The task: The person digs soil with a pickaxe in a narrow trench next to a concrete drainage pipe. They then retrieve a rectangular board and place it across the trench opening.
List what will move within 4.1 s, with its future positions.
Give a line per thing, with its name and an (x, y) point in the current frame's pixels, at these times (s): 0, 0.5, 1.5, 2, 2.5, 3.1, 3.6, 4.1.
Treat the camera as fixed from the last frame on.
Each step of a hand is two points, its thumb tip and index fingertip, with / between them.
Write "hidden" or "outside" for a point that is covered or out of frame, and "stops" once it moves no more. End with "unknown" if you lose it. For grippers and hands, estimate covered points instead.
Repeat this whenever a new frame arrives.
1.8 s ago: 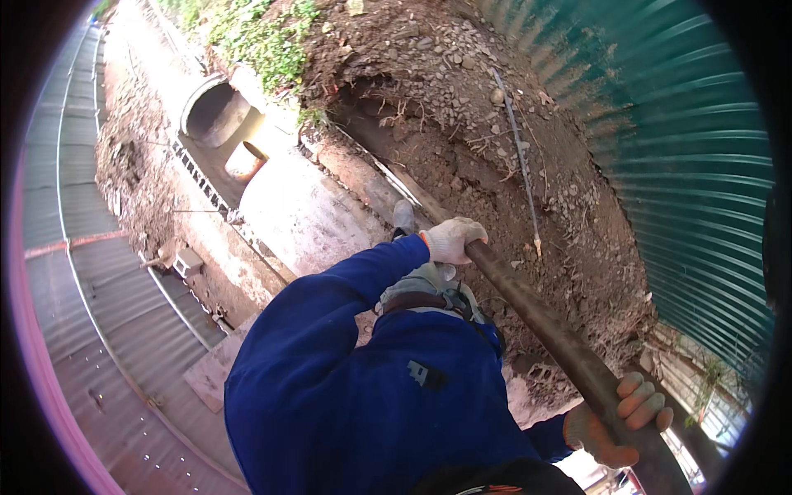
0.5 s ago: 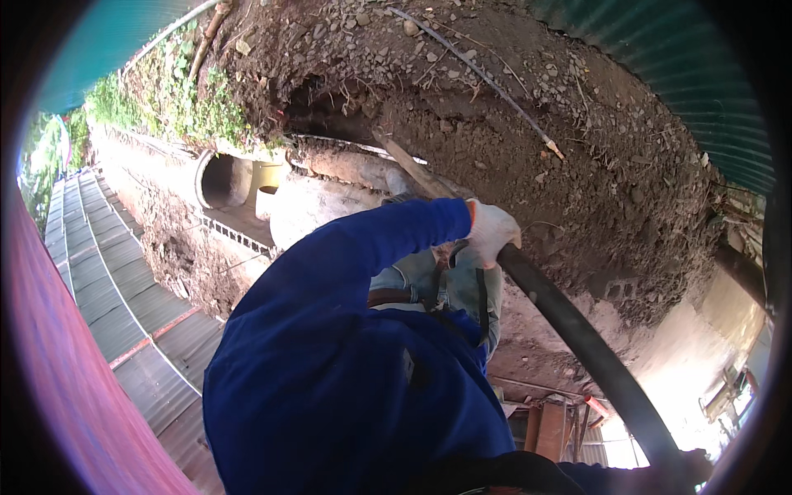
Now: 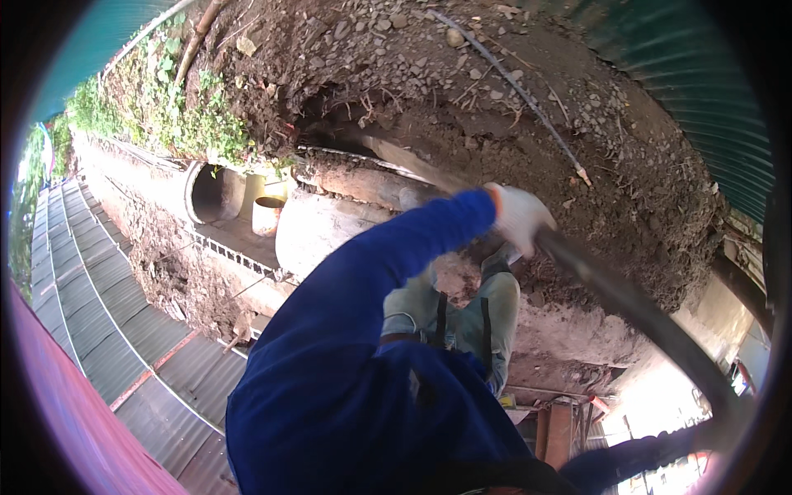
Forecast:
long metal digging bar: (563, 251) (500, 230) (538, 253) (528, 221) (499, 217) (507, 246) (538, 270) (484, 224)
left hand: (521, 254)/(531, 238) (431, 207)/(436, 172) (482, 226)/(485, 218) (500, 209)/(503, 198) (449, 194)/(454, 186) (460, 216)/(465, 208) (520, 261)/(527, 250) (421, 197)/(424, 185)

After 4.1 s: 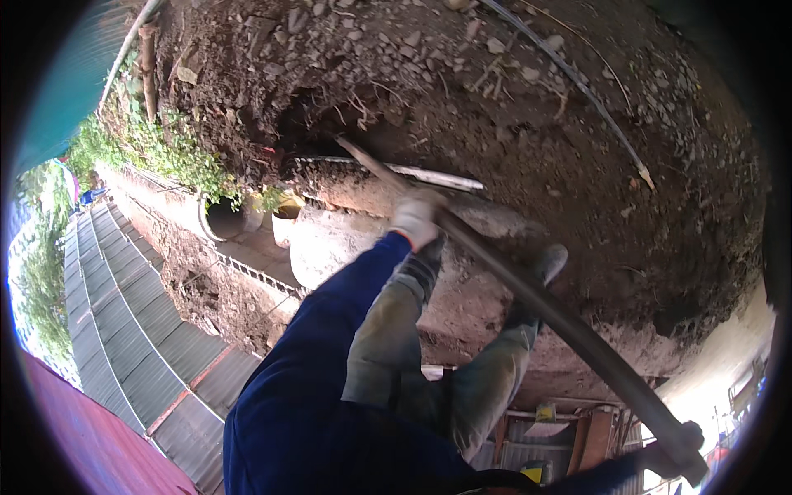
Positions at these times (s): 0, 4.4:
long metal digging bar: (520, 282) (462, 133)
left hand: (439, 229)/(441, 211) (359, 145)/(361, 135)
right hand: (685, 455)/(691, 446) (594, 134)/(577, 116)

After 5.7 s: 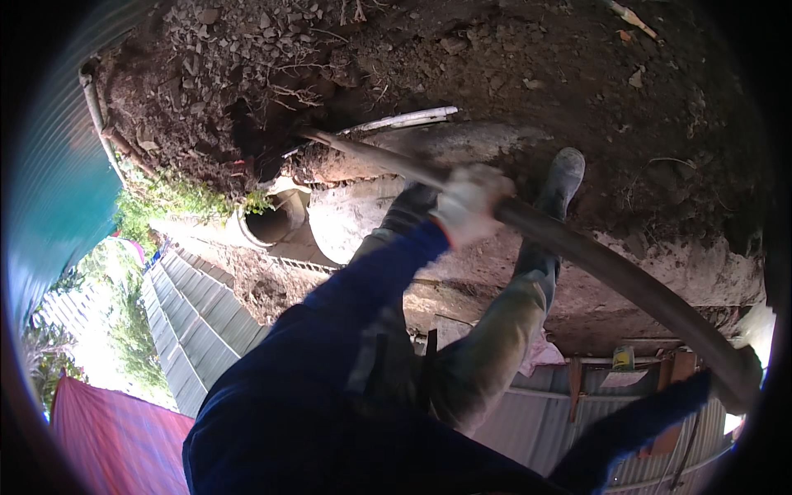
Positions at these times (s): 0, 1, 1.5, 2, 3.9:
long metal digging bar: (551, 235) (424, 176) (547, 252) (531, 269) (553, 267)
left hand: (497, 210)/(495, 194) (350, 148)/(348, 142) (481, 214)/(484, 199) (486, 245)/(492, 228) (575, 275)/(577, 271)
right hand: (734, 379)/(741, 363) (521, 317)/(564, 233) unknown

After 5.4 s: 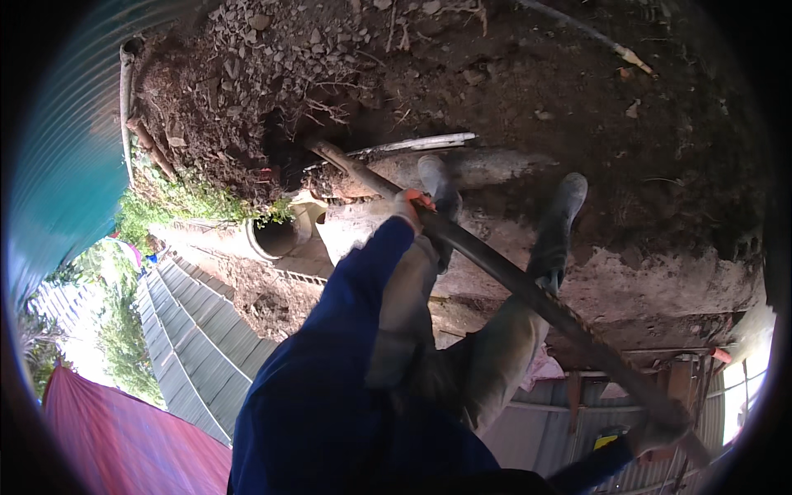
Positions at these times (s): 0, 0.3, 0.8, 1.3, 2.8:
long metal digging bar: (514, 280) (494, 285) (579, 293) (515, 275) (504, 271)
left hand: (434, 203)/(438, 207) (409, 198)/(411, 203) (531, 242)/(533, 247) (438, 204)/(438, 206) (431, 197)/(436, 207)
right hand: (692, 438)/(692, 422) (676, 442)/(673, 430) unknown

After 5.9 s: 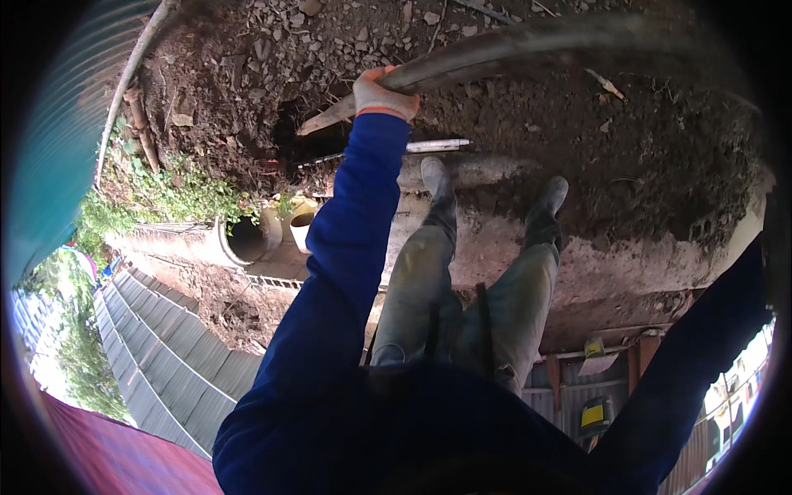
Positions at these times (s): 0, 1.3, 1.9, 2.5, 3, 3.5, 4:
long metal digging bar: (520, 41) (540, 255) (521, 260) (577, 267) (482, 273) (532, 280) (576, 267)
left hand: (386, 78)/(390, 77) (521, 227)/(521, 226) (416, 185)/(417, 189) (584, 248)/(582, 251) (400, 196)/(401, 199) (438, 203)/(440, 207) (579, 250)/(577, 250)

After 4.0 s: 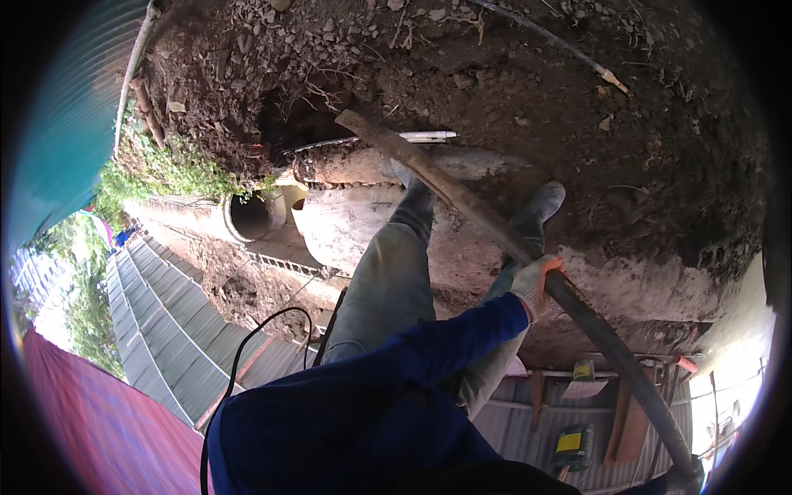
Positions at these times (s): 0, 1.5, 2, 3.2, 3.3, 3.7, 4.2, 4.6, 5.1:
long metal digging bar: (551, 280) (529, 272) (435, 248) (427, 248) (426, 252) (467, 273) (535, 240) (434, 208) (444, 226)
left hand: (549, 259)/(547, 260) (523, 246)/(521, 245) (372, 176)/(371, 180) (354, 165)/(354, 169) (349, 166)/(348, 170) (390, 188)/(390, 191) (500, 195)/(492, 203) (355, 154)/(357, 162) (393, 165)/(396, 171)
right hand: (700, 458)/(700, 450) (704, 437)/(708, 430) (620, 402)/(608, 385) (620, 394)/(616, 379) (612, 401)/(604, 386) (643, 422)/(641, 406) (722, 424)/(725, 414) (600, 290)/(592, 275) (603, 371)/(609, 367)

